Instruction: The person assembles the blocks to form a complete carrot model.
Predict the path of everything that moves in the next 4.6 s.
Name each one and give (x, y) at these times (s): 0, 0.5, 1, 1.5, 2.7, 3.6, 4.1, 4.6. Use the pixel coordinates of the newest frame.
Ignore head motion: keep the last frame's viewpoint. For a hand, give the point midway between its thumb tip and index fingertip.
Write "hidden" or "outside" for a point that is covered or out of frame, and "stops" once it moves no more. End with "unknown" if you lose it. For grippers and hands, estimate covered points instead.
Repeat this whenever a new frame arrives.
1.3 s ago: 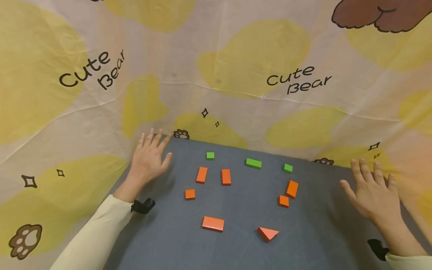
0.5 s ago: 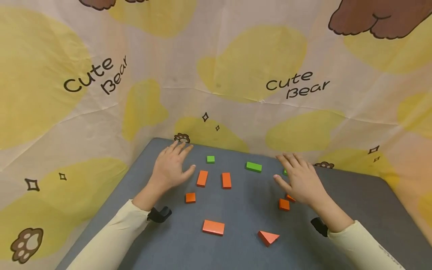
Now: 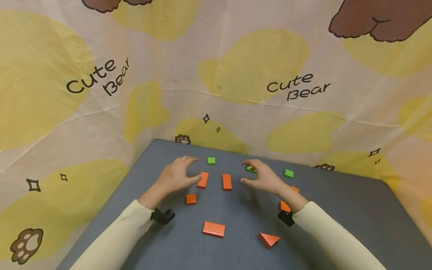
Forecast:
orange rectangular block: (203, 180) (203, 180) (203, 180) (203, 180) (229, 184) (232, 186) stops
orange rectangular block: (227, 182) (227, 182) (227, 182) (231, 182) (241, 187) stops
left hand: (198, 168) (199, 174) (201, 178) (202, 180) (227, 185) stops
right hand: (239, 172) (227, 177) (222, 183) (227, 184) (238, 188) (238, 187) (258, 183) (284, 188)

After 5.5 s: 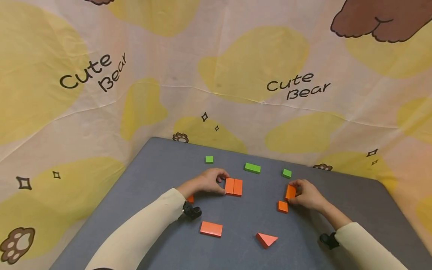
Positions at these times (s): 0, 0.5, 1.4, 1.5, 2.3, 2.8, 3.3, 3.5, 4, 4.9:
orange rectangular block: (290, 193) (265, 185) (246, 189) stops
long green block: (252, 168) (252, 168) (252, 168) (252, 168) (252, 168) (251, 168) (247, 169) (243, 173) (239, 176) (239, 176)
right hand: (287, 194) (262, 186) (242, 189) (242, 190) (247, 167) (249, 168) (246, 169) (242, 173) (238, 177) (246, 173)

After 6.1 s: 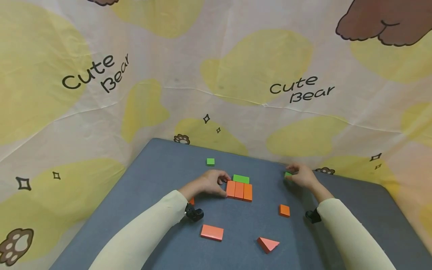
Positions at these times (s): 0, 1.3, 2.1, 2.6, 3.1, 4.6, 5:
small green square block: (288, 176) (259, 172) (252, 175) stops
left hand: (227, 189) (226, 189) (226, 190) (226, 190) (226, 189) (209, 162) (210, 163)
right hand: (284, 173) (256, 172) (248, 175) (248, 176) (249, 175) (249, 193) (249, 193)

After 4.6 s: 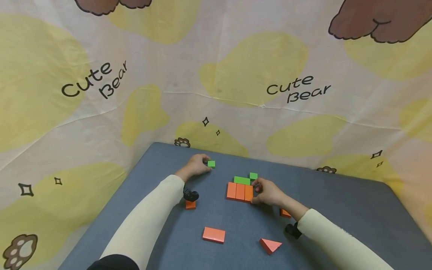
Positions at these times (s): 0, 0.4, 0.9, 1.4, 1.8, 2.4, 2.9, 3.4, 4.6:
small green square block: (211, 164) (213, 164) (227, 168) (231, 172) stops
small orange square block: (190, 205) (190, 205) (190, 205) (190, 205) (190, 205) (190, 205) (190, 205) (191, 203) (220, 200)
left hand: (209, 165) (210, 165) (224, 169) (228, 172) (228, 173) (224, 168) (203, 184) (188, 204) (217, 201)

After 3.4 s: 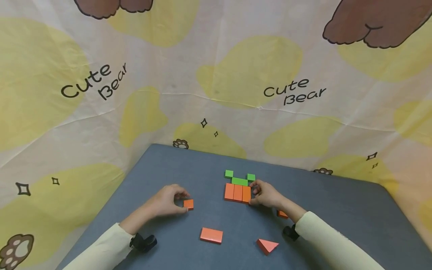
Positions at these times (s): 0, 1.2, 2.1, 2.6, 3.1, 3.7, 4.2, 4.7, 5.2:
small orange square block: (188, 204) (218, 200) (232, 204) stops
small orange square block: (281, 214) (281, 214) (281, 214) (281, 214) (282, 211) (277, 208) (252, 204) (241, 205) (240, 205)
left hand: (185, 205) (215, 202) (227, 206) stops
right hand: (247, 196) (248, 195) (252, 195) (270, 205) (277, 214) (274, 211) (248, 205) (238, 207) (236, 207)

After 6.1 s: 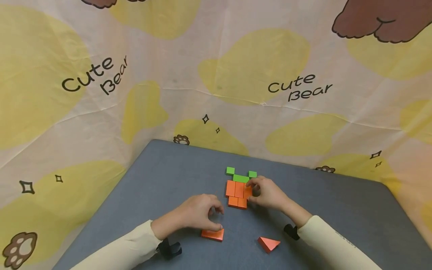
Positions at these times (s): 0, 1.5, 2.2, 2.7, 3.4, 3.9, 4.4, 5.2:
wide orange rectangular block: (213, 234) (231, 220) (238, 213) (238, 212) (238, 211) (238, 211) (235, 209) (235, 209)
orange triangular block: (269, 244) (269, 244) (269, 244) (269, 244) (269, 244) (269, 242) (252, 232) (236, 217)
left hand: (220, 222) (230, 221) (237, 214) (237, 213) (237, 212) (237, 212) (231, 204) (213, 199)
right hand: (245, 194) (249, 192) (248, 193) (252, 194) (263, 231) (265, 248) (249, 235) (235, 219)

